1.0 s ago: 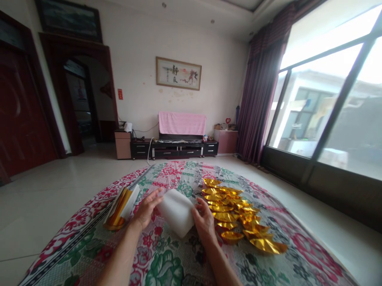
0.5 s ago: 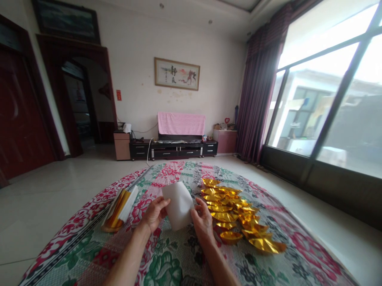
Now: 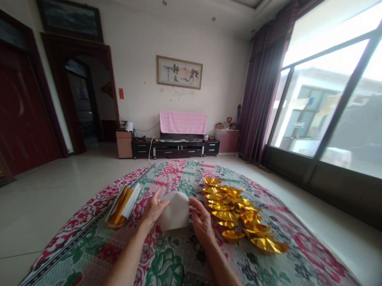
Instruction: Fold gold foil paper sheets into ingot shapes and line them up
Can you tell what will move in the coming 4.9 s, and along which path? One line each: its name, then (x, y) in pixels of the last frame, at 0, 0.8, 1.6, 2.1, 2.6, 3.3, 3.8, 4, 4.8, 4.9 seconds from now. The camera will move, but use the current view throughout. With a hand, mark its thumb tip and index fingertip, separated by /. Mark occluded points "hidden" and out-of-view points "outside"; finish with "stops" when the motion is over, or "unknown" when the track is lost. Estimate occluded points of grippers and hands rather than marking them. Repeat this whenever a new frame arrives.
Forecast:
gold foil paper sheet with white back: (175, 211) (174, 218) (172, 224) (175, 218) (175, 216) (176, 217) stops
left hand: (170, 200)/(163, 190) (170, 209)/(172, 200) (167, 211)/(171, 206) (168, 206)/(171, 201) (166, 210)/(170, 205) (166, 212)/(167, 210) (162, 208)/(166, 208) (161, 203)/(164, 208) (166, 209)/(169, 199) (167, 208)/(169, 198)
right hand: (192, 209)/(188, 201) (191, 218)/(183, 209) (192, 222)/(183, 217) (191, 223)/(183, 216) (191, 231)/(183, 224) (188, 227)/(184, 225) (189, 220)/(186, 225) (188, 220)/(186, 225) (190, 213)/(190, 205) (190, 213)/(190, 204)

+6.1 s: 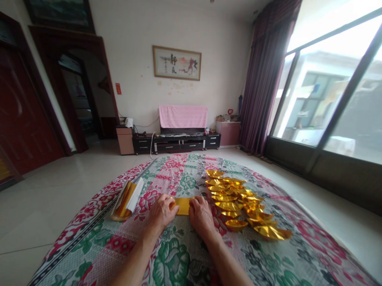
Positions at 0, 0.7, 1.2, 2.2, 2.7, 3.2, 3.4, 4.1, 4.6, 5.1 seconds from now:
left hand: (176, 205)/(175, 204) (175, 204)/(172, 189) (174, 194)/(174, 191) (172, 197)/(173, 195) stops
right hand: (193, 207)/(189, 202) (196, 208)/(192, 192) (195, 203)/(195, 190) (192, 198)/(193, 190) (194, 198)/(191, 197) (196, 197)/(193, 201) stops

